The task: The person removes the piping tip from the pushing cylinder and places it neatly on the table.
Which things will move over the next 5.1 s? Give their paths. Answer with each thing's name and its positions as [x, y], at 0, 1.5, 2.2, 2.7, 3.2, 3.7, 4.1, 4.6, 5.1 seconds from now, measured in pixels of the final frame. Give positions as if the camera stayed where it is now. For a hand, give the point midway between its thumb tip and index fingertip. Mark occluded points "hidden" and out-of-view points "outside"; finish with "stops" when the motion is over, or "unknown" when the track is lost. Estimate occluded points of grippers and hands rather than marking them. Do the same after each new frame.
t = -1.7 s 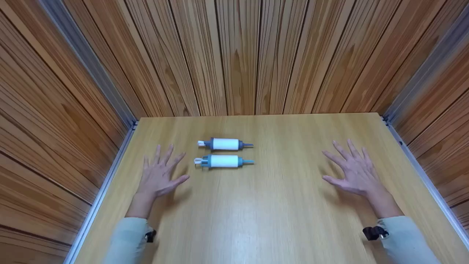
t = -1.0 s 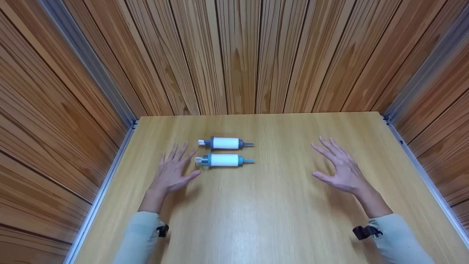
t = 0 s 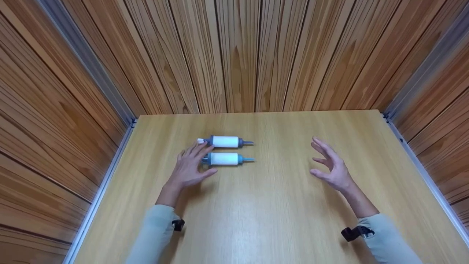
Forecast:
white pushing cylinder with light blue handle: [222, 159] [222, 159] [224, 158] [225, 158] [228, 158] [235, 160] [240, 161] [248, 164] [251, 166]
light blue piping tip: [244, 159] [244, 159] [246, 158] [247, 157] [250, 157] [258, 161] [264, 161] [272, 164] [276, 167]
left hand: [218, 158] [226, 160] [227, 158] [228, 157] [230, 158] [237, 160] [242, 162] [250, 164] [253, 166]
right hand: [317, 156] [293, 164] [287, 165] [282, 166] [279, 167] [277, 166] stops

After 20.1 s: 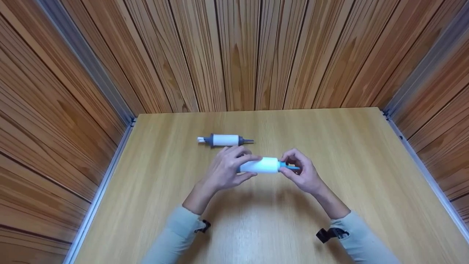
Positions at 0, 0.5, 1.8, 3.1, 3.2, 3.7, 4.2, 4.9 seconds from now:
white pushing cylinder with light blue handle: [257, 165] [258, 164] [256, 164] [243, 162] [243, 162] [241, 163] [237, 165] [236, 168]
light blue piping tip: [285, 165] [288, 163] [292, 163] stops
left hand: [262, 167] [263, 166] [260, 166] [248, 163] [247, 163] [245, 164] [242, 166] [241, 169]
right hand: [284, 166] [286, 163] [291, 164] [297, 164] [297, 165] [296, 166] stops

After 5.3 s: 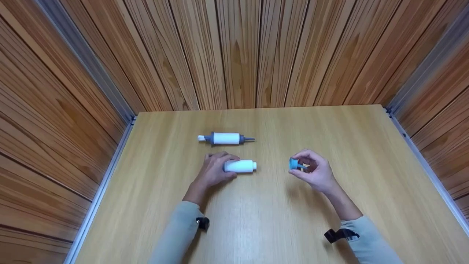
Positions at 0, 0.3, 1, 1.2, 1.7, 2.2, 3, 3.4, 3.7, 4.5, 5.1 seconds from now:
light blue piping tip: [295, 164] [296, 164] [298, 162] [298, 162] [292, 162] [286, 163] [279, 167] [277, 167] stops
left hand: [242, 167] [242, 167] [244, 160] [243, 161] [247, 159] [256, 160] [270, 165] stops
right hand: [296, 166] [296, 166] [298, 163] [298, 163] [291, 163] [286, 164] [279, 169] [276, 168] stops

